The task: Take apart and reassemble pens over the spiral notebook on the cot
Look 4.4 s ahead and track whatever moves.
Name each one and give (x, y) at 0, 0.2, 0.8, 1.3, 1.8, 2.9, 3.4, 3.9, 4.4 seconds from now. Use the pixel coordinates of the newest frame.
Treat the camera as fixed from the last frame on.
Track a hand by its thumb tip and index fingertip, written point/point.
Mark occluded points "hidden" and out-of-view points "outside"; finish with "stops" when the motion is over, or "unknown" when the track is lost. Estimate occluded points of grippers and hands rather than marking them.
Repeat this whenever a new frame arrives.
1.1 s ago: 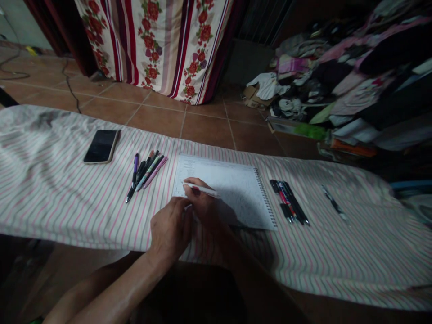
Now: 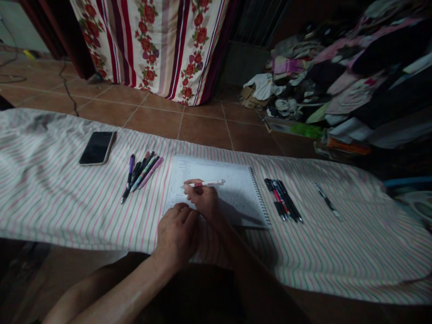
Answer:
white pen with red grip: (203, 185) (195, 186) (191, 187) (192, 187) (193, 188) (344, 199) (382, 223) (363, 213) (342, 206)
left hand: (194, 221)/(197, 225) (190, 227)/(194, 229) (188, 228)/(193, 228) (189, 228)/(193, 228) (189, 227)/(193, 228) (228, 252)/(233, 244) (255, 269)/(262, 265) (254, 268)/(260, 264) (254, 265)/(258, 260)
right hand: (185, 185)/(184, 186) (180, 189)/(178, 191) (178, 191)/(179, 198) (178, 191)/(179, 199) (180, 190)/(182, 202) (317, 196)/(314, 186) (360, 229)/(362, 225) (358, 216)/(354, 214) (336, 208)/(333, 207)

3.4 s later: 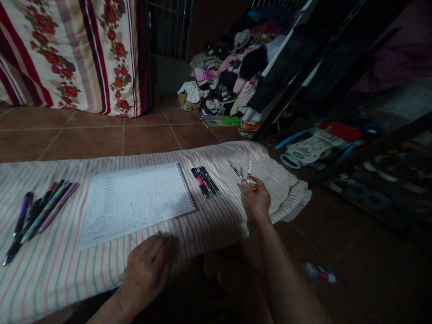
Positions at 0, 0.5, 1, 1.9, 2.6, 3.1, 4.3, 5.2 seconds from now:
white pen with red grip: (249, 174) (245, 171) (238, 170) (230, 173) (225, 169) (228, 172) stops
purple pen: (22, 218) (22, 218) (22, 218) (22, 218) (22, 218) (22, 218) (19, 210) (58, 193)
left hand: (167, 251)/(176, 244) (169, 250)/(177, 243) (170, 248)/(177, 241) (168, 250)/(176, 242) (161, 254)/(165, 252) (57, 242)/(71, 230) (2, 238)/(9, 227) unknown
right hand: (245, 182)/(249, 178) (247, 173)/(247, 173) (238, 173)/(239, 173) (230, 177)/(232, 176) (219, 173)/(222, 168) (136, 212)/(131, 206) unknown

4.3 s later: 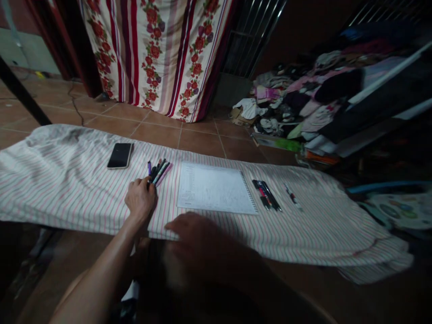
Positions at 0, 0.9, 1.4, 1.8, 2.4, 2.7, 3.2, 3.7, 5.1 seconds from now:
purple pen: (149, 171) (170, 168) (181, 167) (223, 188) (228, 186) (214, 191) (209, 188) (212, 192) (213, 193)

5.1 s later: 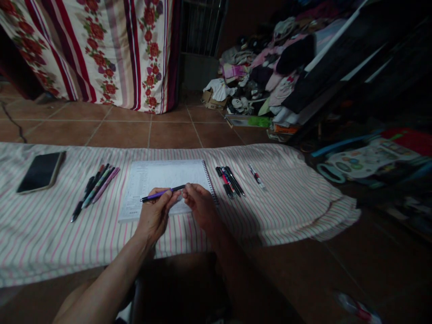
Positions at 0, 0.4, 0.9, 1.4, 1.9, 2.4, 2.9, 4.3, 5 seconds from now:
small pen tip cone: hidden hidden hidden (187, 187) (200, 180) (197, 189) (199, 190) (196, 182) (196, 181)
left hand: (172, 191)/(167, 191) (171, 191)/(167, 190) (172, 191)/(168, 191) (172, 191)/(168, 191) (166, 192)/(163, 192) (163, 193)/(161, 192) (166, 197)/(163, 197) (168, 194)/(167, 193) (170, 194)/(169, 192)
right hand: (187, 184)/(185, 188) (188, 183)/(186, 183) (189, 183)/(187, 184) (190, 184)/(189, 184) (200, 183)/(198, 181) (199, 192)/(196, 191) (200, 190)/(198, 190) (198, 188)/(193, 186) (187, 191)/(183, 192)

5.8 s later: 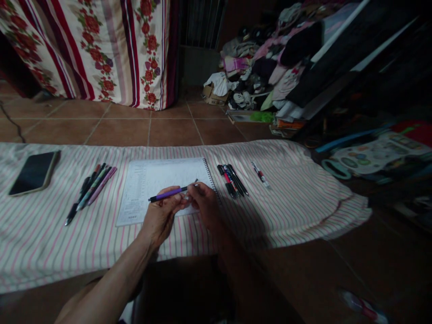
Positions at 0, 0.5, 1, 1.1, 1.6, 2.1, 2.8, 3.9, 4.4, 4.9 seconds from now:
purple pen: (171, 193) (187, 205) (187, 200) stops
left hand: (181, 198)/(177, 187) (190, 212)/(190, 204) (189, 206)/(191, 202) (189, 206)/(191, 202) (187, 202)/(189, 200) (187, 203)/(189, 200) (188, 204)/(189, 203) stops
right hand: (189, 185)/(188, 191) (197, 191)/(198, 194) (193, 189)/(194, 194) (193, 189)/(194, 194) (193, 189)/(192, 184) (191, 189)/(189, 191) (190, 190)/(193, 182) (190, 190)/(197, 177) stops

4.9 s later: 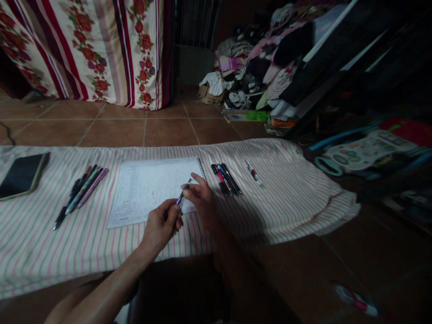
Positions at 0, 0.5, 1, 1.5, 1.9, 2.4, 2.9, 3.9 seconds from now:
purple pen: (179, 201) (178, 201) (178, 200) (178, 202) (172, 205) (162, 201) (150, 196) (136, 200)
black pen grip section: hidden hidden hidden (188, 188) (192, 185) (195, 182) (189, 183) (178, 190)
thin pen ink refill: hidden hidden hidden hidden (184, 194) (186, 187) (179, 188) (171, 195)
left hand: (181, 204)/(183, 205) (180, 205)/(182, 205) (179, 205)/(182, 205) (179, 205)/(181, 205) (176, 207)/(178, 204) (163, 206)/(164, 199) (152, 197)/(154, 193) (171, 199)/(174, 196)
right hand: (183, 190)/(190, 174) (185, 189)/(192, 174) (187, 186)/(193, 174) (192, 182)/(197, 174) (197, 179)/(202, 172) (199, 177)/(205, 172) (193, 180)/(198, 175) (183, 186)/(186, 180)

